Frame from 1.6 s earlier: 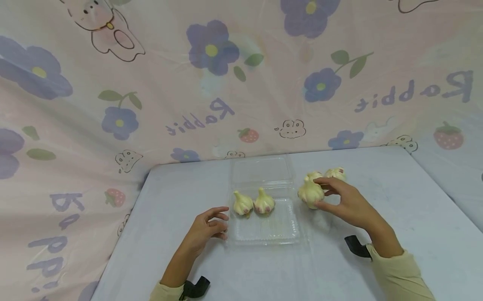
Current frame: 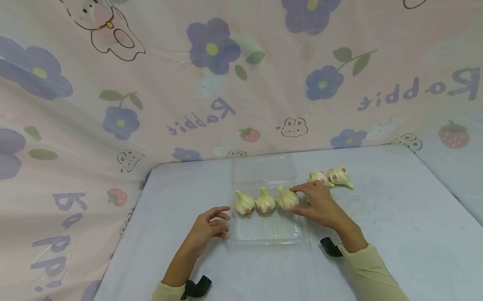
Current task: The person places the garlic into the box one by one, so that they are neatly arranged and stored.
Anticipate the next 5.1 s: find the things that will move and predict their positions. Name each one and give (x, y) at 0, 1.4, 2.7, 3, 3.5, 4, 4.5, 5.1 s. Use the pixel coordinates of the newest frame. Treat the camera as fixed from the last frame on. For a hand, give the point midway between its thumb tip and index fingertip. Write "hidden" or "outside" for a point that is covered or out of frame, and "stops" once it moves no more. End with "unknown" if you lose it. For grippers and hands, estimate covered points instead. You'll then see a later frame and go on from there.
white garlic bulb: hidden (316, 197) (318, 201) (320, 204) (321, 206) (318, 207) stops
right hand: (293, 202) (315, 195) (325, 201) (328, 203) (325, 206) (320, 208) stops

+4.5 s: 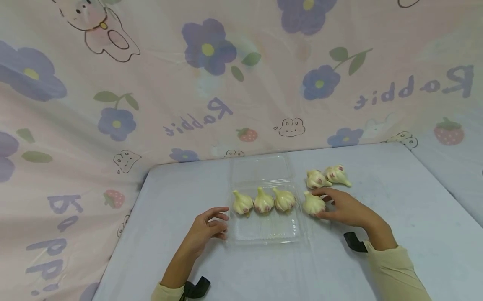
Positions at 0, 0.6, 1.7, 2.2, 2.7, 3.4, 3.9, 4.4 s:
white garlic bulb: (314, 205) (314, 204) (316, 198) (315, 193) (316, 191) (317, 188) (309, 191) (289, 195)
right hand: (317, 206) (319, 206) (321, 200) (319, 196) (320, 193) (322, 190) (314, 194) (295, 198)

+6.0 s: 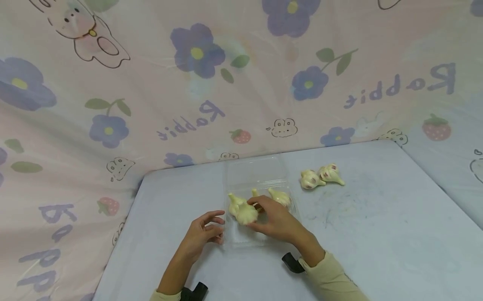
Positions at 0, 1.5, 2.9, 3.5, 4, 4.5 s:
white garlic bulb: (247, 214) (240, 225) stops
right hand: (249, 217) (242, 227) (245, 226) (266, 217) (314, 196) (343, 183)

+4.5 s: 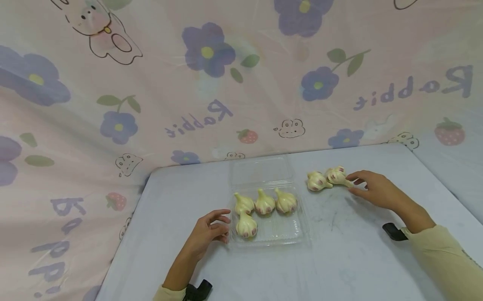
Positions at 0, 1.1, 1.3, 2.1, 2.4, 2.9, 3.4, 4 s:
white garlic bulb: (337, 176) (338, 175) (338, 175) (338, 177) (340, 181) (341, 198) (336, 207) (333, 209)
right hand: (351, 185) (353, 187) (353, 186) (356, 178) (356, 178) (352, 189) (339, 198) (339, 208)

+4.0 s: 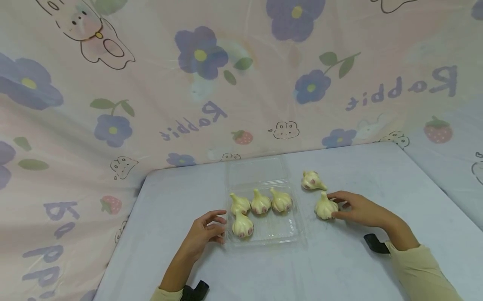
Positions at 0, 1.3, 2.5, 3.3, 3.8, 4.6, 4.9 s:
white garlic bulb: (326, 207) (318, 206) (321, 200) (323, 196) stops

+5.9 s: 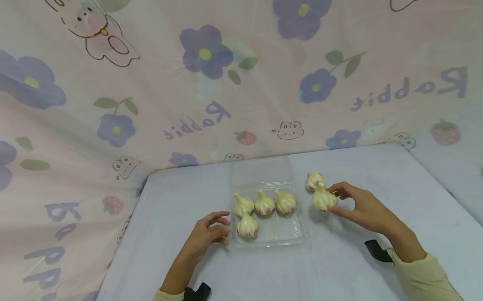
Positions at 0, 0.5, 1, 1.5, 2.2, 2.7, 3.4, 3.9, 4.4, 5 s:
white garlic bulb: (325, 199) (305, 201) (292, 204) (283, 208) (275, 214) (271, 220) (271, 225) stops
right hand: (330, 202) (311, 203) (298, 205) (288, 210) (280, 216) (275, 222) (274, 227) (274, 227) (274, 226) (277, 223)

